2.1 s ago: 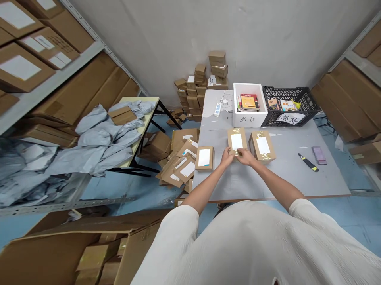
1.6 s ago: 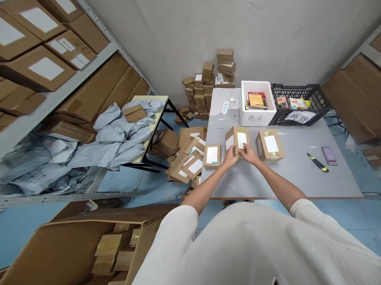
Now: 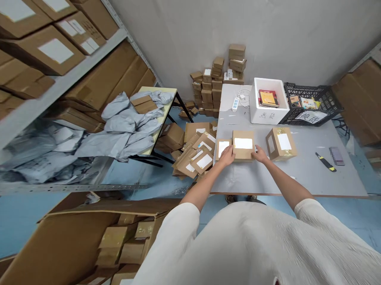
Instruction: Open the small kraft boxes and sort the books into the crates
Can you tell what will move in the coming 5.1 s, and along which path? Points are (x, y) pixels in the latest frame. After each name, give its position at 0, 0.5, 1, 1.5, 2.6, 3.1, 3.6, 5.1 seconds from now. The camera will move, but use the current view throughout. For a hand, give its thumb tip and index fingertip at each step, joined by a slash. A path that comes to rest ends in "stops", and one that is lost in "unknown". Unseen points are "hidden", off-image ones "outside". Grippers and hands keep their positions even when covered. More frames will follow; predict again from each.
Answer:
taped kraft box with white labels: (282, 143) (281, 142) (283, 140) (267, 145) (289, 147) (292, 150) (293, 148) (295, 146)
left hand: (236, 154)/(235, 146) (262, 152)/(265, 145) (283, 154)/(283, 147) (267, 158)/(267, 151) (301, 163)/(301, 158) (288, 151)/(281, 141) (288, 142)/(279, 134) (286, 149)/(283, 138)
right hand: (253, 153)/(254, 146) (271, 148)/(274, 141) (290, 149)/(291, 143) (277, 153)/(273, 150) (307, 147)/(306, 142) (308, 149)/(306, 143) (308, 143)/(308, 137) (312, 148)/(311, 141)

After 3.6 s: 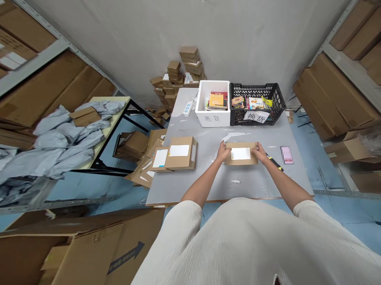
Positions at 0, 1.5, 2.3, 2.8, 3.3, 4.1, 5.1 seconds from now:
taped kraft box with white labels: (241, 154) (240, 152) (240, 156) (242, 147) (244, 152) (231, 148) (245, 147)
left hand: (230, 149)/(224, 140) (227, 157)/(225, 144) (230, 153)/(224, 144) (230, 146)/(225, 140) (235, 154)/(237, 144) (236, 146)/(230, 135) (240, 149)/(242, 141)
right hand: (251, 148)/(256, 141) (251, 154)/(255, 145) (251, 151)/(254, 145) (256, 144)/(259, 142) (254, 152)/(254, 151) (241, 149)/(242, 143) (255, 146)/(256, 142)

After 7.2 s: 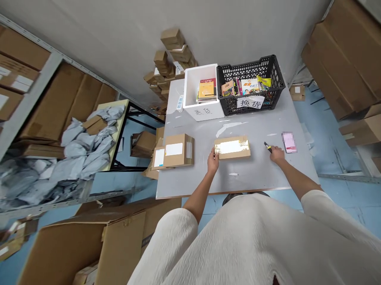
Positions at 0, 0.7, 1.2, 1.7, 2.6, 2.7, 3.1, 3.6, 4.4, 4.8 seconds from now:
black and yellow utility knife: (271, 150) (269, 149) (231, 146) (225, 146) (226, 147) (225, 147) (225, 148) (225, 148) (227, 146) (237, 145)
right hand: (272, 155)/(271, 149) (269, 146)/(269, 145) (237, 147)/(235, 143) (230, 147)/(228, 146) (232, 148)/(228, 146) (232, 148)/(228, 146) (232, 149)/(229, 146) (232, 148)/(230, 146) (234, 148)/(231, 146) (242, 148)/(238, 145)

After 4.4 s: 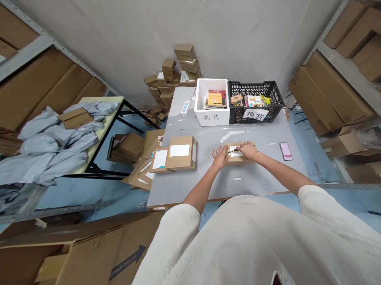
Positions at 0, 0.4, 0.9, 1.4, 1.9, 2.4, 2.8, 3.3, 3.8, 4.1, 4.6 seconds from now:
black and yellow utility knife: (239, 148) (248, 148) (266, 146) (267, 149) (265, 151) (262, 152) (259, 152) (264, 154) (264, 155) (264, 157) (264, 154)
left hand: (228, 156)/(229, 146) (228, 156)/(230, 146) (228, 156)/(229, 147) (249, 161)/(251, 152) (250, 161)/(251, 153) (246, 162)/(247, 154) (245, 162)/(248, 153) (246, 163)/(247, 154) (246, 162)/(248, 153) (246, 162)/(248, 153) (247, 157)/(249, 149)
right hand: (244, 151)/(239, 150) (250, 151)/(245, 150) (268, 149)/(263, 147) (271, 150)/(266, 150) (269, 152)/(265, 152) (265, 154)/(260, 154) (262, 153)/(257, 153) (264, 157)/(263, 158) (261, 157)/(261, 159) (260, 158)/(259, 158) (264, 154)/(262, 155)

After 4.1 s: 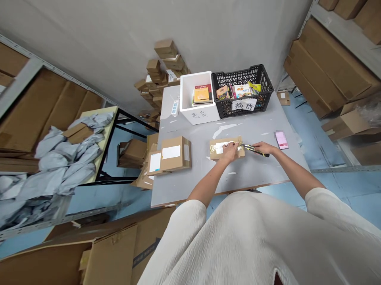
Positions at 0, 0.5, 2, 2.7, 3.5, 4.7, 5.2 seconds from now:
taped kraft box with white labels: (227, 149) (226, 149) (226, 148) (227, 149) (228, 144) (229, 140) (226, 147)
black and yellow utility knife: (255, 150) (255, 146) (251, 146) (255, 139) (243, 138) (248, 142) (250, 146)
left hand: (237, 157)/(239, 147) (238, 152)/(239, 142) (233, 145)/(237, 138) (233, 148)/(237, 141) (227, 152)/(226, 145) (232, 155)/(234, 140) (236, 156)/(235, 145)
right hand: (250, 151)/(250, 151) (254, 147)/(253, 147) (252, 149)/(248, 144) (255, 142)/(253, 137) (243, 142)/(243, 140) (245, 139)/(249, 140) (247, 144)/(250, 147)

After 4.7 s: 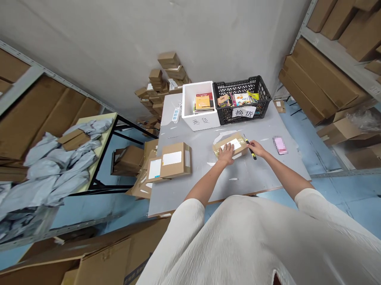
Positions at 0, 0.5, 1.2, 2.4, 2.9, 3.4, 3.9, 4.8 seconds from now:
taped kraft box with white labels: (230, 146) (227, 153) stops
black and yellow utility knife: (249, 147) (251, 151) (251, 148) (256, 153) (253, 153) (252, 152) (251, 152) (244, 148)
left hand: (233, 160)/(235, 146) (237, 161)/(236, 150) (236, 162)/(237, 152) (234, 152)/(236, 144) (234, 152)/(236, 144) (235, 152)/(238, 143) (233, 154)/(237, 142) (222, 163)/(217, 150)
right hand: (246, 145)/(250, 146) (248, 149)/(251, 152) (252, 149)/(250, 150) (252, 151)/(254, 154) (252, 155)/(250, 152) (252, 156)/(249, 152) (252, 154)/(250, 150) (243, 151)/(242, 149)

